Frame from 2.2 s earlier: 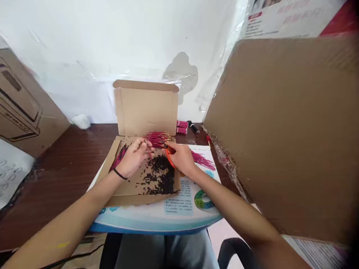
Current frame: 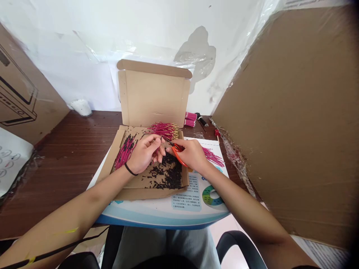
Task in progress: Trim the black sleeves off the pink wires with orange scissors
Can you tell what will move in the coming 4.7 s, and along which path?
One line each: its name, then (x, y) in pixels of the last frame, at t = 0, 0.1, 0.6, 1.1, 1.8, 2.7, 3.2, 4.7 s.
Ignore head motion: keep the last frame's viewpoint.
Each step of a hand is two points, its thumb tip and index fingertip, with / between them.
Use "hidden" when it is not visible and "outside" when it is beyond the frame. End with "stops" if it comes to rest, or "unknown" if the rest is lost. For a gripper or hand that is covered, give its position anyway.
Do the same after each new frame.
pink wire with black sleeve: (161, 141) (161, 141) (160, 140) (166, 153) (169, 156) (171, 159) (170, 158) (162, 153)
left hand: (164, 138)/(163, 143) (164, 138)/(163, 143) (162, 137)/(163, 143) (167, 143)/(165, 145) (170, 147)/(165, 140) (169, 146)/(166, 141) (169, 146)/(166, 142) (166, 142)/(163, 125)
right hand: (167, 147)/(174, 153) (167, 147)/(174, 153) (169, 145)/(171, 146) (164, 153)/(163, 136) (165, 154)/(161, 138) (165, 157)/(163, 139) (165, 157)/(164, 138) (164, 153)/(171, 151)

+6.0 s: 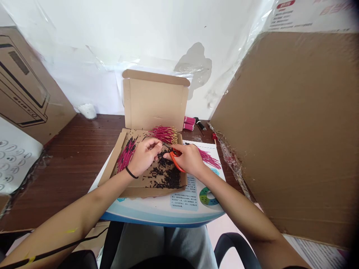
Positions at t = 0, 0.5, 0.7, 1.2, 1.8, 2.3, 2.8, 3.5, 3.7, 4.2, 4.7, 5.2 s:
pink wire with black sleeve: (161, 146) (161, 148) (161, 148) (164, 147) (160, 147) (160, 146) (159, 145) (160, 145) (163, 145) (164, 145) (161, 151) (152, 147)
left hand: (163, 144)/(161, 148) (167, 146)/(159, 151) (167, 145)/(160, 153) (167, 146)/(163, 143) (161, 144)/(161, 153) (161, 144)/(162, 147) (161, 144)/(162, 145) (164, 142)/(159, 153) (166, 143)/(158, 155) (170, 147)/(161, 153) (160, 153)/(154, 161) (153, 150)/(154, 152)
right hand: (162, 153)/(171, 155) (163, 155)/(170, 155) (164, 154)/(172, 157) (164, 151)/(172, 155) (162, 154)/(168, 150) (161, 153)/(169, 154) (161, 152)/(170, 154) (163, 152)/(167, 147) (166, 150)/(171, 145) (168, 149)/(164, 142) (164, 154)/(157, 149) (172, 146)/(166, 140)

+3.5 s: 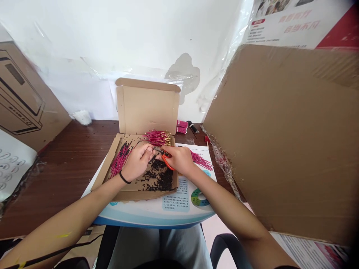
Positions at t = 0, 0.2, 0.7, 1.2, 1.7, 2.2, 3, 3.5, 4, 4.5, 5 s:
orange-handled scissors: (164, 156) (167, 156) (165, 157) (161, 163) (165, 155) (163, 155) (165, 161) (165, 163) (165, 163) (164, 163) (170, 155)
pink wire with black sleeve: (151, 149) (154, 149) (156, 149) (154, 155) (145, 151) (151, 156) (150, 157) (150, 160) (149, 159) (149, 158) (151, 155)
left hand: (155, 146)/(151, 157) (157, 147)/(150, 159) (161, 150)/(153, 157) (153, 157)/(147, 165) (146, 154)/(148, 156) (151, 160)/(153, 160) (150, 160)/(152, 161) (150, 164)/(152, 164) (151, 161)/(152, 163) (149, 161)/(151, 163) (154, 158)/(151, 159)
right hand: (155, 156)/(160, 150) (158, 153)/(164, 149) (160, 152)/(156, 146) (156, 157)/(150, 152) (164, 150)/(158, 144) (156, 154)/(157, 145) (160, 159)/(165, 155) (159, 162)/(165, 159) (158, 163)/(166, 159) (156, 165)/(167, 160) (157, 151)/(164, 152)

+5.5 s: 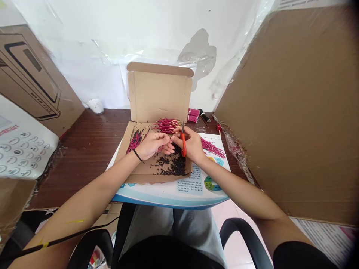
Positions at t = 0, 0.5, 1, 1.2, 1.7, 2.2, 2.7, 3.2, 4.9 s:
orange-handled scissors: (183, 141) (185, 137) (181, 143) (180, 145) (180, 146) (180, 146) (180, 147) (185, 137) (190, 133)
left hand: (174, 138)/(170, 143) (168, 139)/(162, 143) (168, 140)/(167, 146) (169, 141)/(165, 147) (168, 144)/(163, 149) (168, 146)/(166, 149) (168, 145)/(165, 149) (169, 141)/(165, 143) unknown
right hand: (170, 138)/(174, 132) (172, 138)/(174, 131) (173, 142)/(173, 134) (177, 141)/(176, 138) (178, 142)/(178, 140) (178, 142)/(180, 142) (174, 146)/(180, 144) (173, 134)/(177, 136) (179, 128)/(180, 126)

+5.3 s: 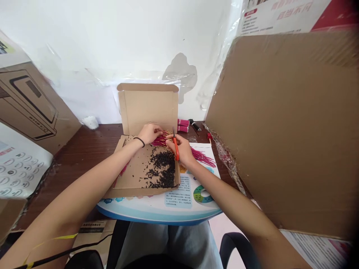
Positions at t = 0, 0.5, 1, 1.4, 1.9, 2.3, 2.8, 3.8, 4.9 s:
orange-handled scissors: (176, 145) (175, 146) (173, 150) (172, 151) (170, 155) (169, 155) (170, 154) (169, 155) (167, 156)
pink wire with black sleeve: hidden hidden (149, 146) (156, 147) (156, 149) (156, 148) (154, 157) (155, 148) (152, 150)
left hand: (162, 132)/(163, 134) (141, 145)/(139, 146) (150, 139)/(148, 144) (157, 146)/(156, 147) (159, 148)/(156, 150) (159, 148)/(157, 150) (156, 146)/(156, 147) stops
right hand: (165, 141)/(167, 139) (164, 143)/(166, 141) (163, 146)/(163, 144) (162, 147)/(164, 141) (159, 152)/(164, 147) (158, 154)/(164, 151) (157, 151)/(164, 153) (157, 155)/(161, 151) (155, 154)/(160, 151)

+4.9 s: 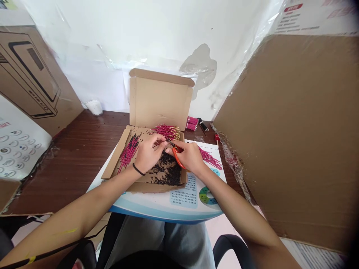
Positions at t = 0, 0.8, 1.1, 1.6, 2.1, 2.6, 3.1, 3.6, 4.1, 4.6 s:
pink wire with black sleeve: (160, 144) (165, 144) (168, 146) (164, 141) (163, 143) (165, 144) (168, 147) (167, 151) (162, 143) (163, 148)
left hand: (166, 142)/(165, 142) (167, 143)/(168, 147) (171, 146)/(166, 154) (170, 142)/(167, 142) (165, 141)/(165, 144) (169, 143)/(160, 152) (171, 149)/(167, 155) (171, 151)/(165, 157) (163, 147)/(163, 149) (162, 151)/(164, 155)
right hand: (164, 149)/(168, 146) (169, 150)/(170, 138) (172, 148)/(172, 139) (169, 147)/(171, 143) (167, 147)/(173, 144) (169, 146)/(172, 141) (170, 148)/(167, 139) (182, 141)/(177, 135) (172, 147)/(169, 141) (171, 150)/(175, 147)

